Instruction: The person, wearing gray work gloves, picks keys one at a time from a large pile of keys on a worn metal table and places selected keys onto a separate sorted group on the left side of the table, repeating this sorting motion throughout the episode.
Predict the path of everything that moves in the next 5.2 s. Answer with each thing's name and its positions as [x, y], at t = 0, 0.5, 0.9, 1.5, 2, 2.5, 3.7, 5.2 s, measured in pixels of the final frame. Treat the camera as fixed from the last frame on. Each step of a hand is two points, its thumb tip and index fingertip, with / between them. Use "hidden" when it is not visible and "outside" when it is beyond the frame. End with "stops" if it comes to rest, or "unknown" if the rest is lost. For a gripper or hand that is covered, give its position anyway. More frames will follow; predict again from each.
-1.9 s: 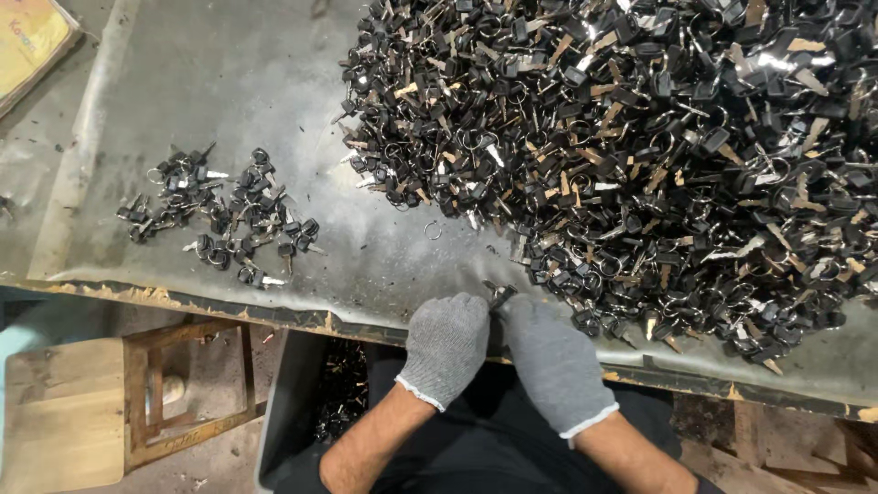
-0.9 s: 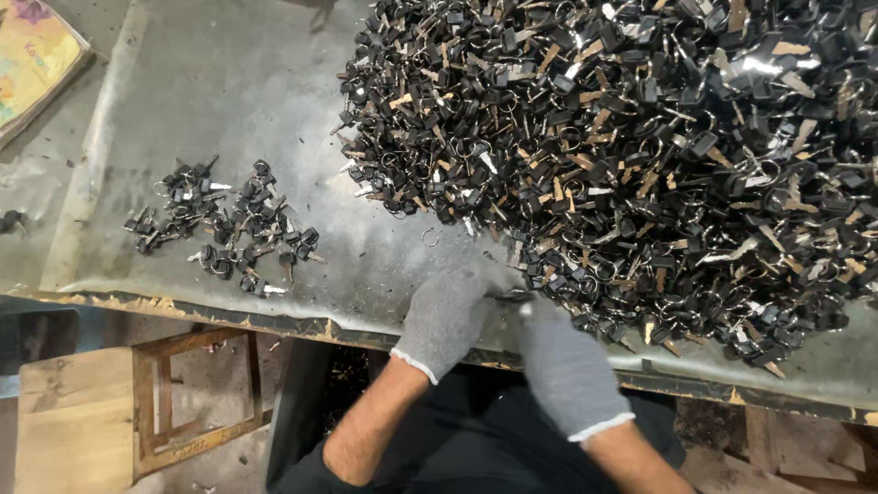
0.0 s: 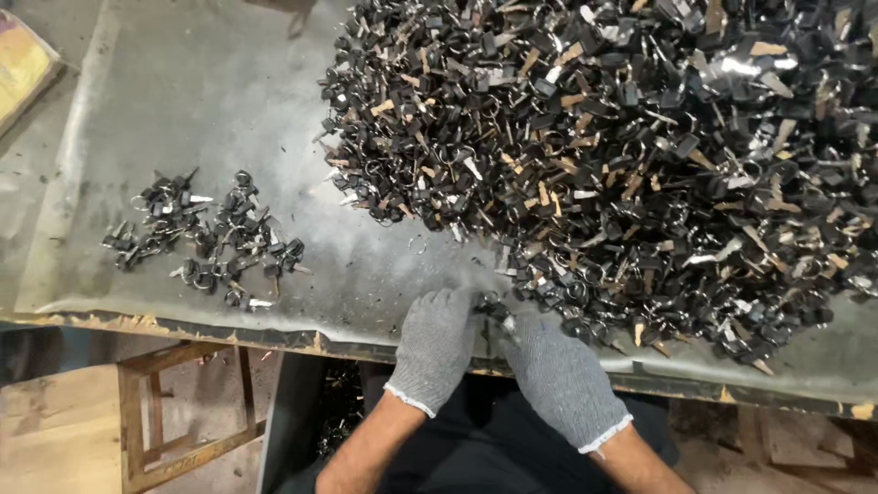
black-headed keys on a ring: [491, 307] [483, 297] [483, 295] [308, 267] stops
black-headed keys on a ring: hidden hidden hidden hidden [492, 286] [467, 260] stops
left hand: [472, 319]/[470, 302] [472, 318]/[477, 299] [472, 317]/[474, 304] [475, 282]/[475, 285] [474, 303]/[484, 269] [485, 304]/[483, 285] [470, 315]/[479, 301] [474, 310]/[479, 293]
right hand: [510, 346]/[523, 302] [503, 329]/[505, 291] [502, 324]/[519, 315] [495, 339]/[504, 289] [513, 324]/[526, 316] [509, 343]/[520, 314] [503, 321]/[514, 311] [510, 327]/[517, 314]

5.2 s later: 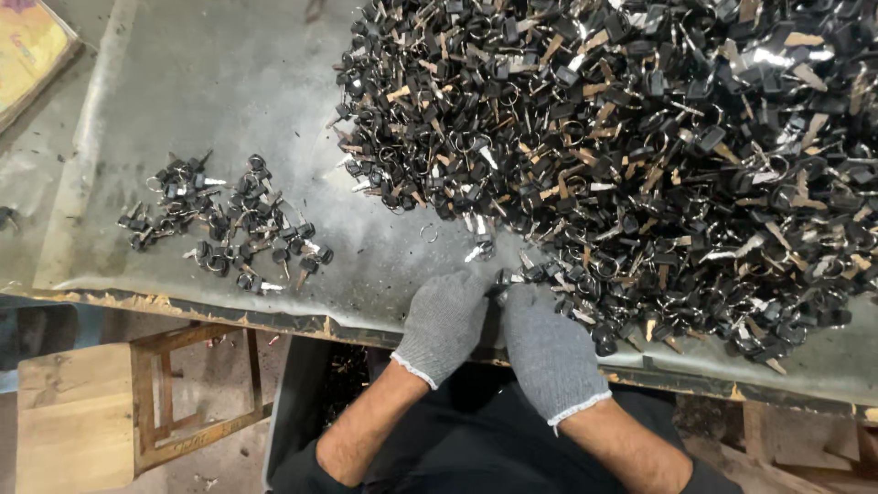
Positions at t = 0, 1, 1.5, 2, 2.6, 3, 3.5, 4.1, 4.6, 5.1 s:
left hand: [484, 302]/[490, 285] [482, 301]/[489, 288] [491, 296]/[498, 278] [482, 301]/[491, 286] [483, 298]/[489, 278] [482, 306]/[475, 300] [480, 309]/[476, 302] [483, 311]/[477, 316] [484, 319]/[476, 322] [481, 323]/[477, 318]
right hand: [520, 320]/[527, 307] [521, 315]/[520, 293] [521, 319]/[533, 304] [531, 316]/[535, 301] [505, 320]/[511, 299] [513, 308]/[527, 294] [512, 312]/[524, 300] [517, 313]/[530, 306] [502, 335]/[515, 323] [517, 342]/[517, 322]

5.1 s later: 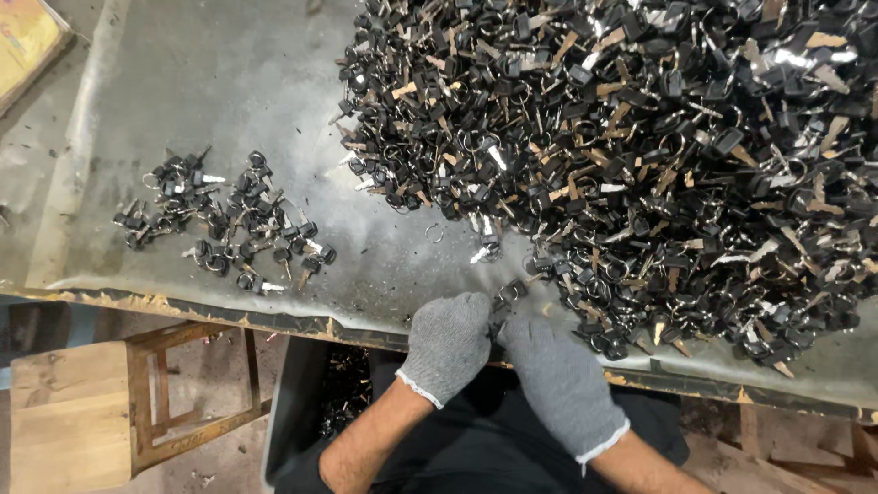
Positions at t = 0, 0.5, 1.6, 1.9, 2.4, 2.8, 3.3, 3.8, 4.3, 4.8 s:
black-headed keys on a ring: hidden hidden hidden [572, 314] [508, 299] [500, 293] [506, 293] [504, 295] [506, 288] [507, 297]
left hand: [484, 323]/[480, 318] [489, 312]/[479, 316] [502, 303]/[504, 287] [564, 326]/[572, 309] [487, 318]/[487, 289] [487, 313]/[486, 303] [484, 317]/[490, 305] [484, 313]/[486, 306] [484, 317]/[499, 290] [488, 321]/[481, 318]
right hand: [521, 343]/[521, 323] [524, 328]/[529, 315] [527, 365]/[528, 347] [527, 390]/[540, 377] [544, 342]/[549, 309] [507, 318]/[519, 273] [519, 315]/[529, 298] [519, 319]/[531, 279] [516, 325]/[521, 296] [524, 335]/[528, 316]

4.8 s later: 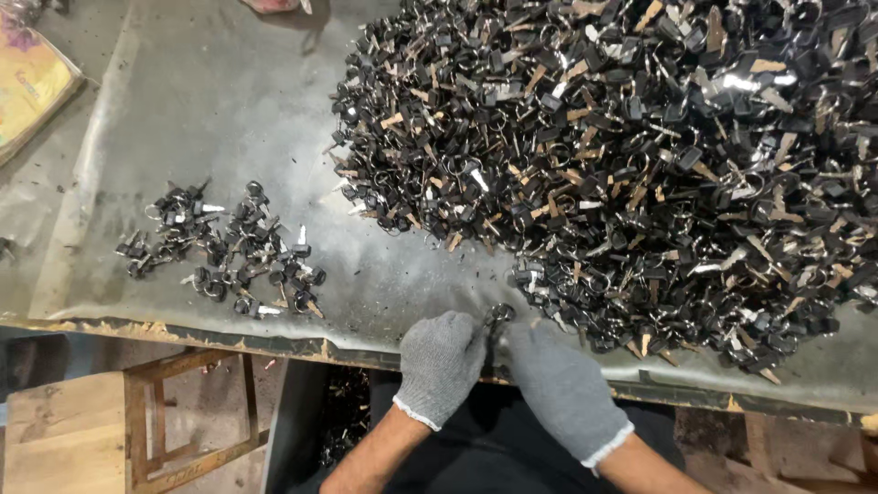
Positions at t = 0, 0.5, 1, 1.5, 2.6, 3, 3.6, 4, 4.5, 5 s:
left hand: [481, 340]/[474, 337] [481, 337]/[473, 340] [475, 330]/[470, 331] [490, 304]/[494, 277] [479, 322]/[482, 313] [489, 318]/[488, 313] [487, 328]/[486, 317] [484, 332]/[486, 323] [487, 329]/[488, 317] [479, 332]/[492, 307]
right hand: [517, 353]/[519, 333] [499, 343]/[511, 295] [499, 332]/[512, 285] [522, 317]/[528, 303] [516, 332]/[517, 321] [537, 343]/[525, 295] [513, 339]/[517, 309] [520, 337]/[524, 328] [515, 330]/[529, 327] [508, 338]/[519, 318]

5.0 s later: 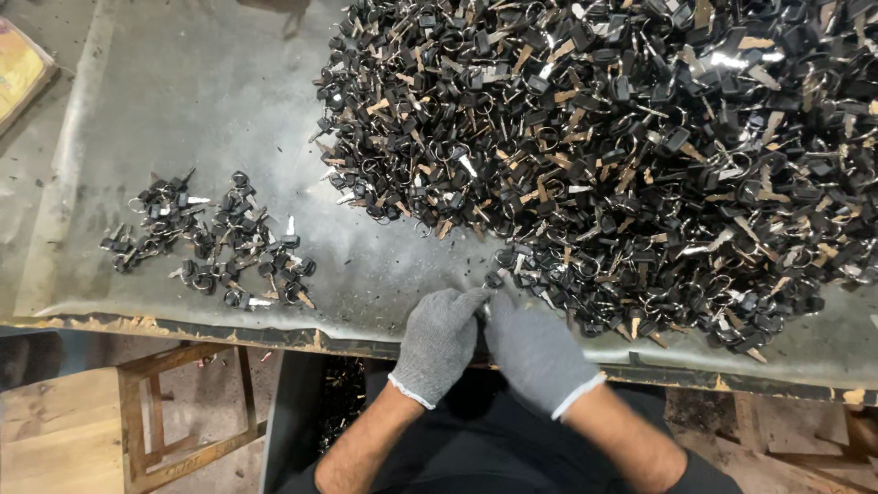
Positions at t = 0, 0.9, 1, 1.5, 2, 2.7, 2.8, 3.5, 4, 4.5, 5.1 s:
black-headed keys on a ring: hidden hidden hidden [501, 287] [490, 305] [485, 293] [487, 292] [490, 314] [489, 314] [489, 311] [495, 306]
left hand: [471, 319]/[483, 294] [478, 329]/[473, 328] [482, 331]/[473, 327] [503, 302]/[500, 282] [483, 310]/[477, 291] [470, 313]/[470, 307] [473, 313]/[474, 307] [467, 321]/[480, 294] [471, 325]/[492, 296] [473, 326]/[487, 297] [479, 328]/[473, 324]
right hand: [500, 324]/[511, 303] [503, 318]/[506, 268] [504, 332]/[507, 284] [512, 341]/[518, 299] [514, 349]/[522, 315] [498, 340]/[510, 290] [507, 317]/[516, 290] [500, 312]/[512, 297] [506, 336]/[509, 318] [508, 328]/[515, 308] [521, 347]/[522, 329]

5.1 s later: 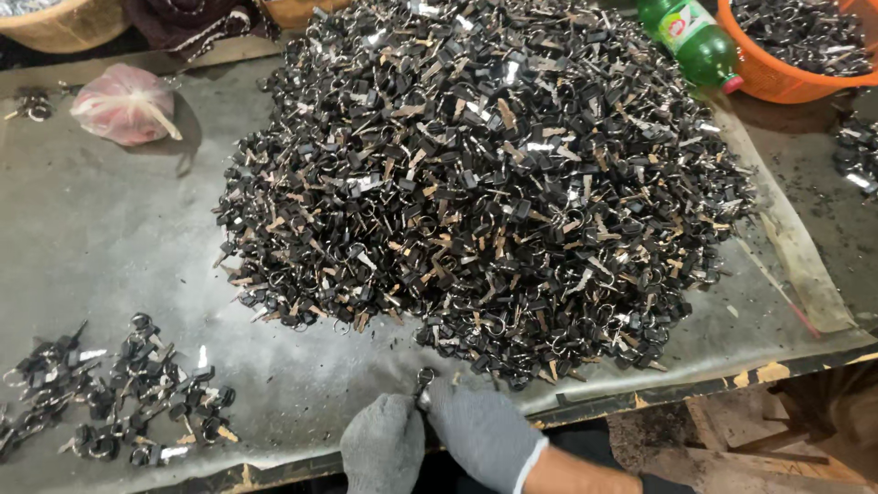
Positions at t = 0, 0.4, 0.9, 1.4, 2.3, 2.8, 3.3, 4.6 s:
black-headed keys on a ring: hidden hidden [412, 344] [447, 416] [423, 369] [426, 365] [422, 364] [416, 371]
left hand: [413, 410]/[407, 407] [371, 406]/[365, 408] [413, 358]/[408, 346] [442, 440]/[440, 422] [416, 386]/[414, 375] [410, 390]/[412, 376] [415, 381]/[415, 378] [402, 393]/[402, 378]
right hand: [456, 418]/[454, 399] [436, 417]/[429, 366] [465, 405]/[472, 376] [454, 439]/[457, 421] [436, 400]/[441, 379] [453, 395]/[451, 376] [444, 381]/[453, 371] [437, 392]/[442, 377]

